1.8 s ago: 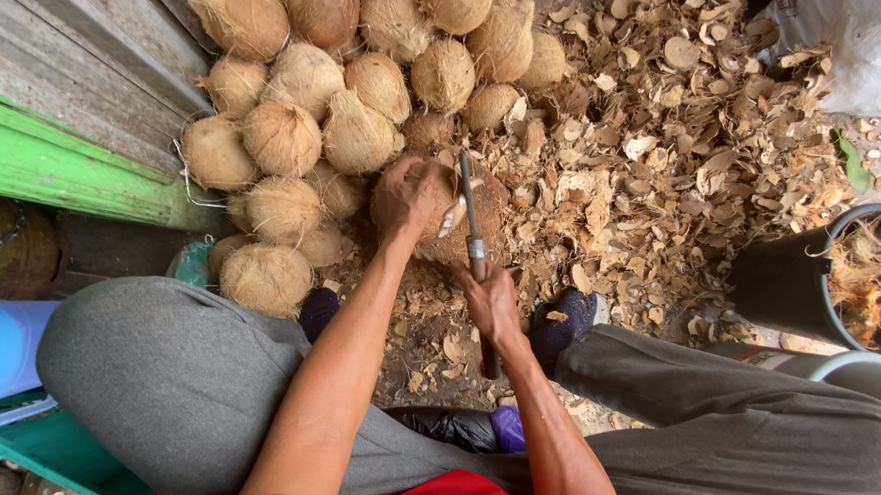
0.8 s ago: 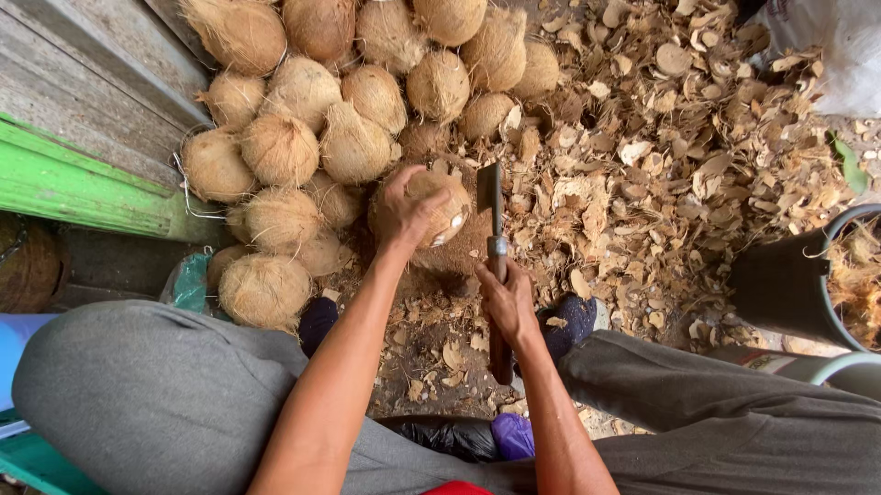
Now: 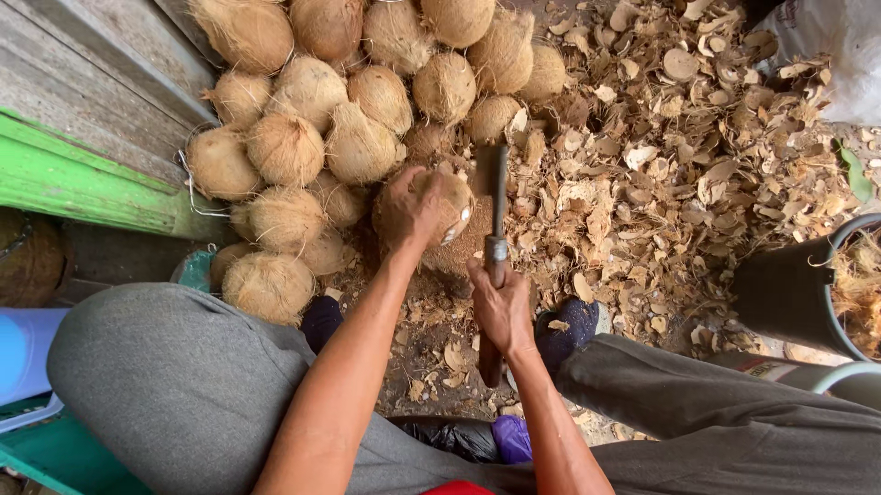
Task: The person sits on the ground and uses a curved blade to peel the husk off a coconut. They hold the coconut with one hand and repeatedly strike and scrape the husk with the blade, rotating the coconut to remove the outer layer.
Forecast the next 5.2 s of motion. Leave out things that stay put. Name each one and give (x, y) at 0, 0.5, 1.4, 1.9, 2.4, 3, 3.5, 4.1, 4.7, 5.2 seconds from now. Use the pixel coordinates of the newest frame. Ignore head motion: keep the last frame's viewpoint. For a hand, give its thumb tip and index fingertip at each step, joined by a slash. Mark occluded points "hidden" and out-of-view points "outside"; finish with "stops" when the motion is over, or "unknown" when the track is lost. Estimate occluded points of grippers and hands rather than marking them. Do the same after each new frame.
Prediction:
wooden-handled cleaver: (496, 253) (512, 238) (487, 254) (485, 254) (520, 241) (488, 257) (490, 260) (494, 251) (521, 247) (491, 256)
left hand: (438, 160)/(430, 174) (436, 166)/(431, 186) (438, 181)/(423, 168) (424, 165)/(427, 185) (425, 172)/(427, 195) (422, 173)/(423, 192) (430, 171)/(422, 182) (426, 157)/(419, 165) (426, 163)/(425, 185) (428, 162)/(426, 170)
right hand: (472, 260)/(484, 286) (475, 254)/(486, 282) (469, 272)/(473, 287) (466, 272)/(475, 292) (481, 261)/(489, 294) (465, 263)/(480, 290) (470, 269)/(479, 288) (474, 267)/(485, 286) (488, 254)/(496, 286) (469, 263)/(482, 288)

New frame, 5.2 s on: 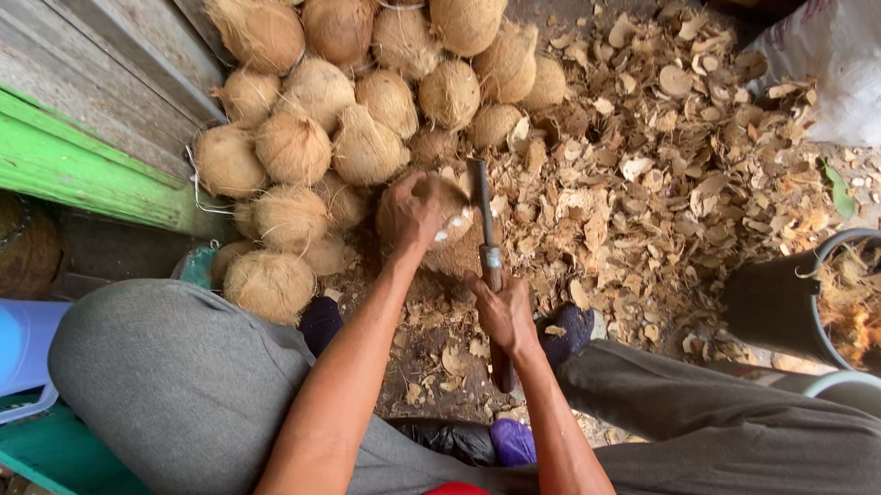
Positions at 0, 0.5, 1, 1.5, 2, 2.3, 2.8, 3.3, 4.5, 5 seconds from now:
wooden-handled cleaver: (491, 260) (503, 240) (506, 248) (534, 239) (482, 260) (490, 260) (490, 258) (482, 269) (524, 244) (488, 262)
left hand: (431, 166)/(427, 173) (442, 188)/(415, 176) (445, 181)/(416, 166) (427, 176)/(419, 189) (432, 180)/(414, 168) (430, 183)/(416, 185) (429, 186)/(412, 177) (440, 179)/(398, 171) (430, 181)/(410, 177) (432, 183)/(413, 173)
right hand: (469, 266)/(482, 292) (482, 260)/(489, 284) (488, 261)/(491, 274) (486, 263)/(487, 290) (468, 276)/(474, 299) (468, 268)/(479, 291) (473, 271)/(484, 292) (465, 281)/(467, 299) (487, 262)/(495, 291) (473, 272)/(479, 298)

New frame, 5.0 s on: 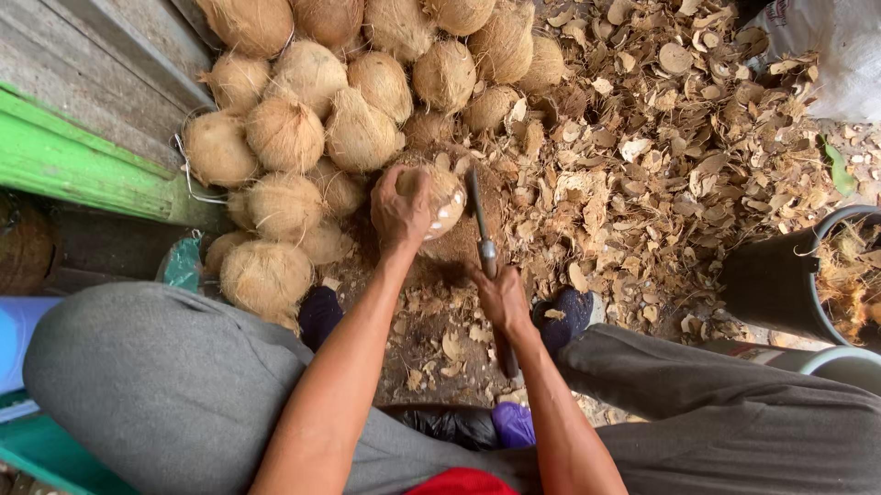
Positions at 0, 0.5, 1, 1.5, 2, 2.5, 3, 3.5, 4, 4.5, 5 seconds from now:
wooden-handled cleaver: (487, 254) (500, 243) (504, 242) (538, 232) (486, 250) (481, 258) (502, 242) (528, 232) (473, 256) (501, 236) (489, 253)
left hand: (430, 174)/(411, 164) (432, 176)/(411, 176) (427, 164)/(410, 180) (427, 156)/(416, 170) (424, 156)/(411, 167) (425, 167)/(412, 172) (438, 168)/(410, 158) (425, 158)/(414, 179) stops
right hand: (472, 264)/(479, 291) (478, 245)/(489, 276) (484, 251)/(493, 278) (492, 250)/(496, 282) (470, 252)/(474, 270) (465, 263)/(473, 283) (476, 249)/(487, 274) (484, 248)/(486, 277) (461, 270)/(468, 291) (474, 253)/(483, 280) (468, 253)/(479, 278)

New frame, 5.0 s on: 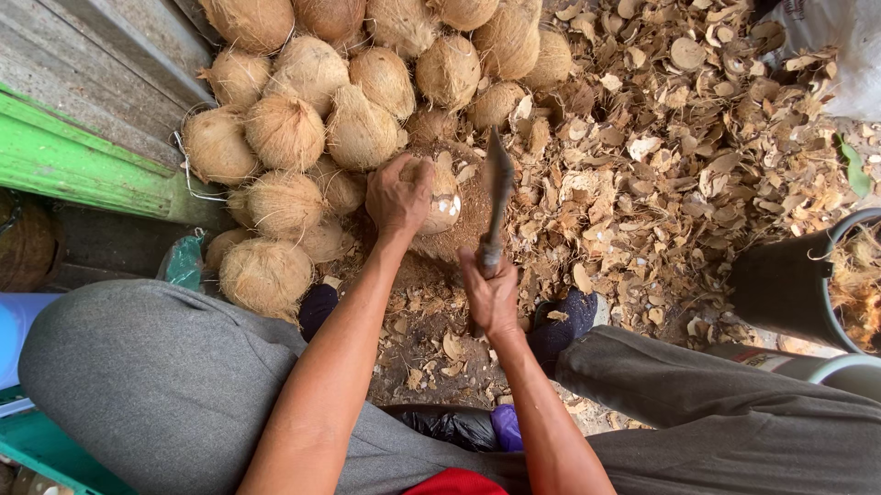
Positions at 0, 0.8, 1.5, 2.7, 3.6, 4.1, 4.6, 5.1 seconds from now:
wooden-handled cleaver: (490, 252) (478, 259) (509, 244) (508, 244) (469, 262) (511, 235) (485, 247) (480, 244)
left hand: (430, 159)/(409, 161) (437, 165)/(421, 159) (429, 162)/(421, 163) (432, 168)/(416, 165) (418, 162)/(391, 163) (432, 150)/(422, 156) (425, 148)/(426, 163) (429, 154)/(418, 158)
right hand: (469, 251)/(480, 276) (459, 264)/(473, 285) (475, 250)/(485, 276) (475, 256)/(481, 282) (449, 272)/(454, 280) (485, 245)/(486, 273) (466, 253)/(470, 276) (458, 250)/(468, 277)

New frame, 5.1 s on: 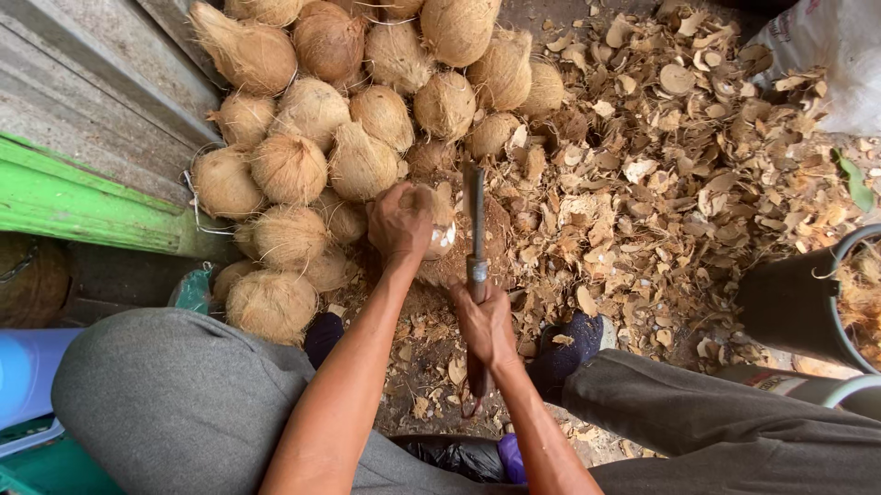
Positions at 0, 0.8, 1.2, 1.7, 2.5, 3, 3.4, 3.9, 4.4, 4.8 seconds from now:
wooden-handled cleaver: (476, 271) (470, 276) (471, 273) (483, 284) (497, 268) (479, 272) (496, 266) (514, 258) (513, 267) (506, 270)
left hand: (423, 185)/(412, 189) (426, 203)/(410, 190) (434, 203)/(411, 191) (420, 202)/(408, 196) (399, 192)/(403, 197) (398, 184)/(395, 197) (413, 184)/(405, 197) (422, 176)/(427, 199) stops
right hand: (454, 277)/(466, 303) (453, 286)/(464, 306) (459, 284)/(464, 311) (463, 289)/(468, 308) (473, 269)/(482, 294) (455, 282)/(463, 299) (482, 279)/(495, 296) (487, 277)/(498, 299) (481, 278)/(486, 297) (482, 270)/(489, 300)

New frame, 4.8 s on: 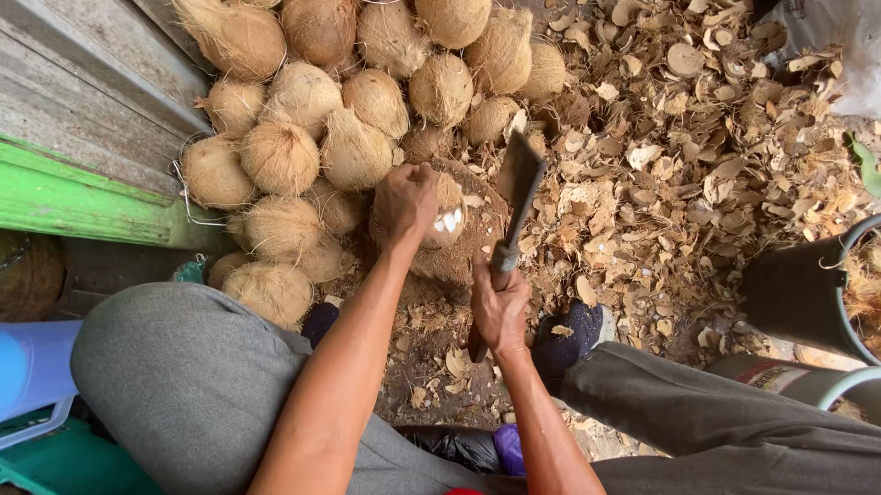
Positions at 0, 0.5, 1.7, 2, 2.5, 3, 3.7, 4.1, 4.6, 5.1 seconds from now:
partly shelled coconut: (425, 209) (422, 210) (416, 213) (400, 218) (398, 218) (407, 215) (403, 219) (403, 218) (405, 224) (413, 215)
wooden-handled cleaver: (504, 256) (477, 261) (488, 252) (473, 259) (455, 263) (477, 258) (459, 268) (454, 271) (471, 264) (485, 256)
left hand: (422, 164)/(425, 184) (417, 167)/(423, 183) (425, 174)/(411, 187) (392, 177)/(378, 177) (407, 187)/(399, 199) (403, 191)/(388, 182) (409, 188)/(386, 183) (407, 187)/(385, 186) (402, 189)/(391, 184) (409, 173)/(414, 198)
right hand: (479, 255)/(487, 286) (461, 264)/(475, 290) (465, 273)/(467, 288) (451, 283)/(458, 291) (448, 276)/(452, 296) (456, 265)/(461, 285) (439, 280)/(451, 295) (443, 294)/(453, 290) (452, 280)/(466, 300) (459, 273)/(466, 291)

